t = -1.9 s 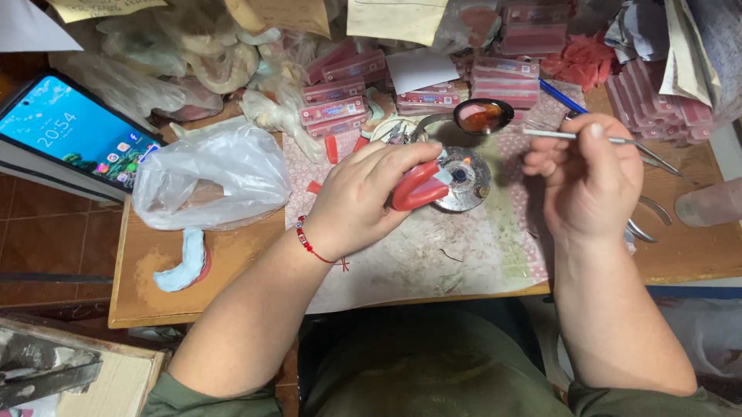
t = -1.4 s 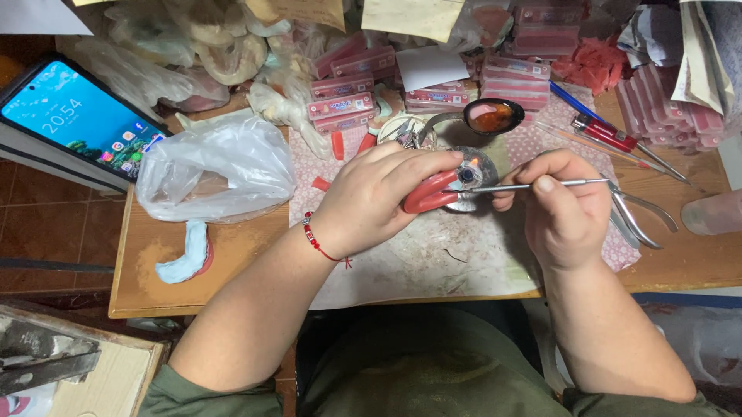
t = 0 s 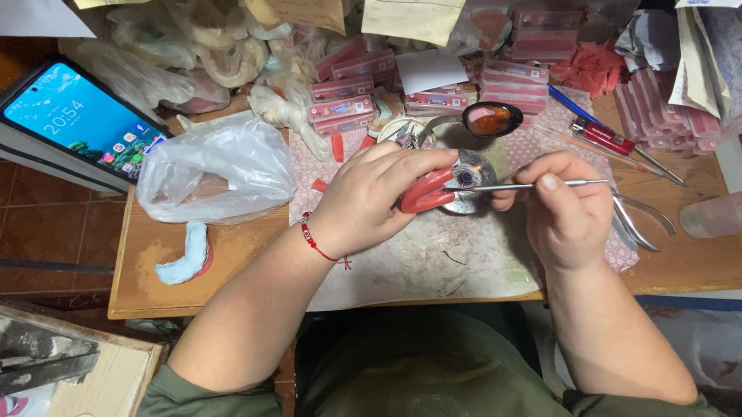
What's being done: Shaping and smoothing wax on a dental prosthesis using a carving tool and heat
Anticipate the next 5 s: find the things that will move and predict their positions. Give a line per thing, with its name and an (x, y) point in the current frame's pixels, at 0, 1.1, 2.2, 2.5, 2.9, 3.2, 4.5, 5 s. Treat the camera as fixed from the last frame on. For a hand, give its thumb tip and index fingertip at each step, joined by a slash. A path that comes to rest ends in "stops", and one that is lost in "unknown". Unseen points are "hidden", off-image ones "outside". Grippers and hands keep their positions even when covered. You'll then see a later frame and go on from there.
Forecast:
dental cast with red wax rim: (429, 190) (430, 193) (419, 173) (422, 166) (425, 180) (423, 180) (423, 176) (414, 170)
long metal wax spatula: (527, 186) (506, 201) (576, 138) (580, 140) (511, 205) (502, 216) (508, 212) (578, 176)
left hand: (437, 195)/(450, 157) (444, 205)/(447, 159) (425, 212)/(427, 126) (417, 206)/(420, 123) (434, 195)/(430, 144) (429, 197)/(424, 147) (417, 196)/(433, 150) (425, 203)/(418, 105)
right hand: (540, 178)/(524, 178) (518, 198)/(499, 196) (592, 124)/(568, 128) (597, 129)/(574, 130) (521, 210)/(504, 198) (509, 223)/(491, 211) (512, 219)/(496, 207) (584, 171)/(560, 167)

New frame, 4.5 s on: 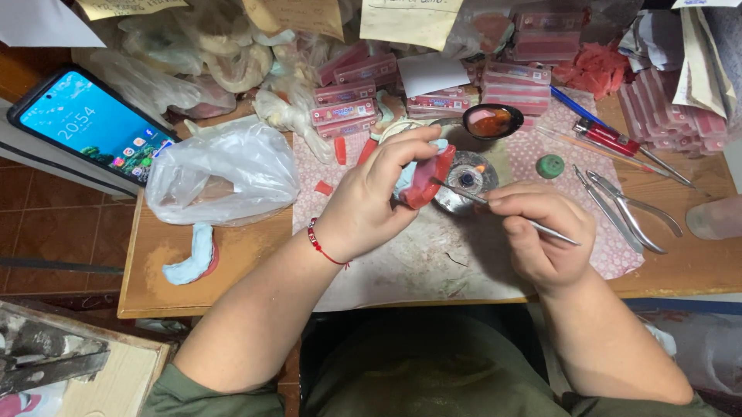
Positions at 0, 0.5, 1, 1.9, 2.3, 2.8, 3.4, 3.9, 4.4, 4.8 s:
long metal wax spatula: (508, 212) (578, 175) (576, 145) (567, 180) (571, 144) (510, 201) (575, 142) (545, 183) (502, 203) (568, 142)
left hand: (418, 196)/(432, 151) (426, 203)/(417, 106) (412, 207)/(419, 119) (419, 203)/(425, 138) (414, 207)/(421, 133) (408, 201)/(437, 148) (429, 208)/(417, 131) (420, 196)/(425, 136) (412, 200)/(429, 142) (416, 200)/(421, 134)
right hand: (511, 218)/(496, 207) (583, 170)/(560, 167) (588, 134)/(568, 136) (563, 175)/(547, 168) (581, 132)/(562, 135) (515, 204)/(500, 196) (586, 129)/(566, 132) (543, 180)/(529, 174) (508, 206)/(493, 198) (576, 130)/(560, 133)

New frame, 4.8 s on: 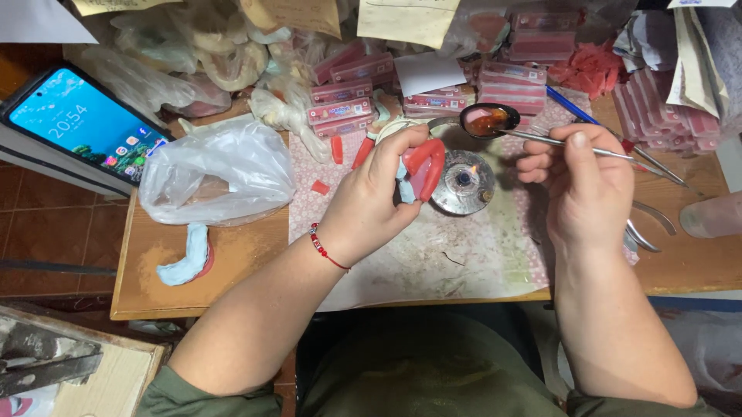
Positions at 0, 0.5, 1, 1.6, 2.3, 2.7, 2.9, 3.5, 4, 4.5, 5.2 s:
dental cast with red wax rim: (422, 171) (424, 175) (425, 175) (425, 173) (428, 175) (429, 174) (431, 179) (431, 175) (432, 175) (417, 166) (392, 141)
long metal wax spatula: (566, 144) (506, 200) (509, 202) (566, 165) (499, 213) (500, 215) (500, 214) (497, 221) (494, 223) (583, 158) (542, 201)
left hand: (414, 202)/(420, 135) (410, 202)/(430, 147) (410, 202)/(429, 146) (408, 208)/(423, 139) (408, 204)/(432, 145) (404, 206)/(432, 146) (408, 208)/(436, 148) (403, 203)/(436, 145) (403, 205)/(437, 147) (402, 198)/(416, 130) (412, 189)/(379, 101)
right hand: (574, 132)/(558, 135) (512, 204)/(500, 194) (513, 207)/(500, 199) (573, 157)/(555, 156) (506, 213)/(492, 208) (509, 221)/(497, 210) (508, 220)/(497, 213) (502, 227)/(497, 224) (498, 230)/(493, 224) (596, 152)/(586, 152) (549, 200)/(547, 198)

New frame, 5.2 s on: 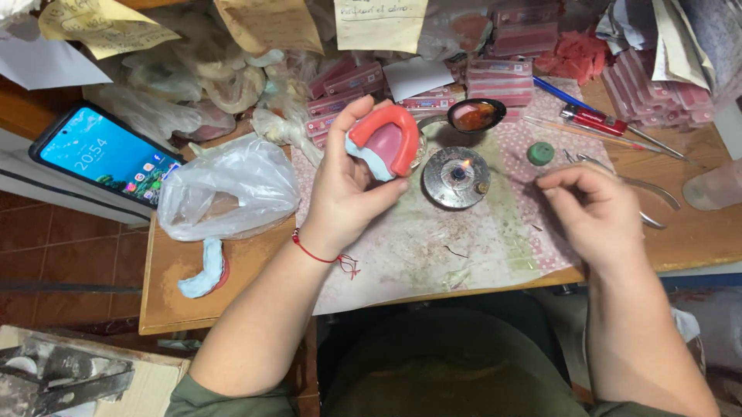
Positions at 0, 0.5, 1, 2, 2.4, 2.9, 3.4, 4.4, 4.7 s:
dental cast with red wax rim: (384, 141) (359, 174) (383, 210) (394, 225) (397, 231) stops
slim metal carving knife: (595, 188) (595, 188) (599, 183) (467, 242) (437, 241) (438, 241) (437, 244) stops
left hand: (407, 185)/(368, 106) (396, 217)/(343, 146) (414, 244)/(370, 187) (419, 256)/(374, 189) (422, 263)/(378, 195) (430, 273)/(385, 199) stops
right hand: (546, 185)/(544, 184) (581, 193)/(581, 197) (604, 201)/(600, 189) (481, 246)/(459, 230) (428, 256)/(472, 242) (432, 254)/(474, 241) (431, 255)/(471, 247) (430, 252)/(466, 248) (430, 252)/(465, 251)

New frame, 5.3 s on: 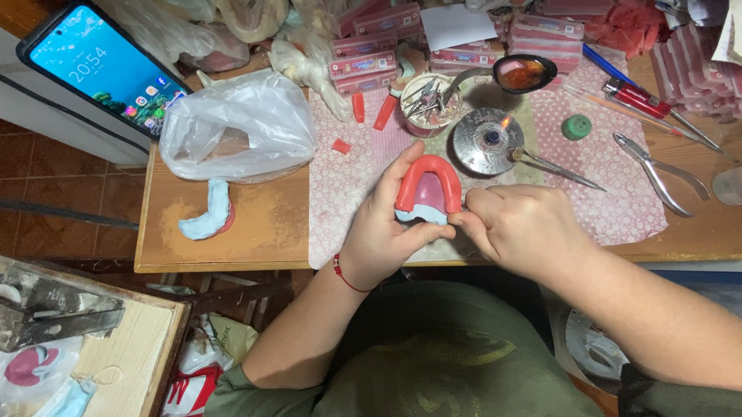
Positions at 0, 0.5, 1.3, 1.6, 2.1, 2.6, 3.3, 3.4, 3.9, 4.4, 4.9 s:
dental cast with red wax rim: (428, 190) (414, 181) (418, 182) (419, 189) (415, 192) (388, 215) (364, 199) (364, 200) (366, 200) (367, 201) (370, 210)
slim metal carving knife: (466, 208) hidden hidden (626, 92) (479, 170) (437, 167) (409, 199) stops
small red wax piece: (453, 210) (545, 130) (535, 73) (535, 73) hidden hidden hidden hidden hidden hidden hidden
left hand: (451, 231)/(417, 147) (444, 222)/(396, 137) (446, 222)/(400, 139) (449, 224)/(401, 142) (424, 234)/(383, 170) (415, 253)/(375, 163) (391, 217)/(338, 159) (392, 216)/(340, 160) (391, 214)/(339, 164) (390, 218)/(345, 166) (387, 217)/(345, 177)
right hand: (454, 214)/(487, 221) (540, 132)/(573, 166) (560, 63)/(610, 85) (589, 94)/(610, 120) (446, 183)/(446, 178) (422, 184)/(413, 165) (415, 203)/(407, 197) (416, 203)/(409, 200) (418, 203)/(410, 207) (413, 202)/(404, 206) (411, 204)/(402, 206)

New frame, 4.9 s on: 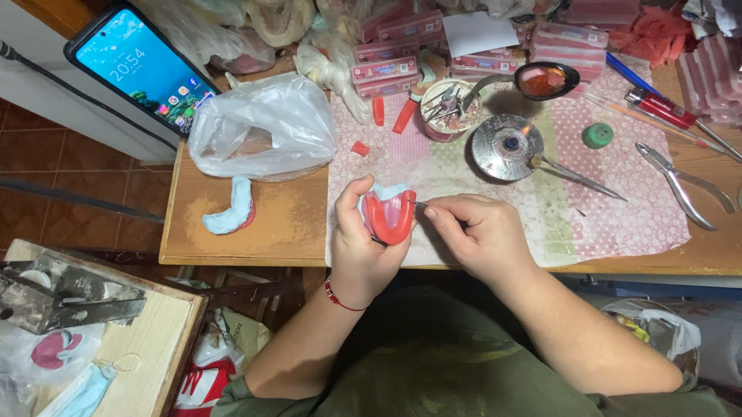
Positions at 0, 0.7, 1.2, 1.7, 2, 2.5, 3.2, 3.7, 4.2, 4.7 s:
left hand: (404, 221)/(365, 180) (407, 227)/(368, 184) (406, 227)/(371, 190) (406, 230)/(370, 189) (404, 228)/(376, 196) (405, 231)/(369, 189) (402, 230)/(379, 199) (404, 229)/(379, 199) (405, 227)/(356, 179) (406, 224)/(364, 178)
right hand: (430, 209)/(420, 210) (431, 212)/(422, 216) (432, 214)/(423, 218) (432, 215)/(423, 219) (432, 214)/(423, 219) (433, 214)/(424, 219) (431, 212)/(425, 220) (433, 210)/(424, 220) (445, 211)/(435, 222) (436, 208)/(433, 225)

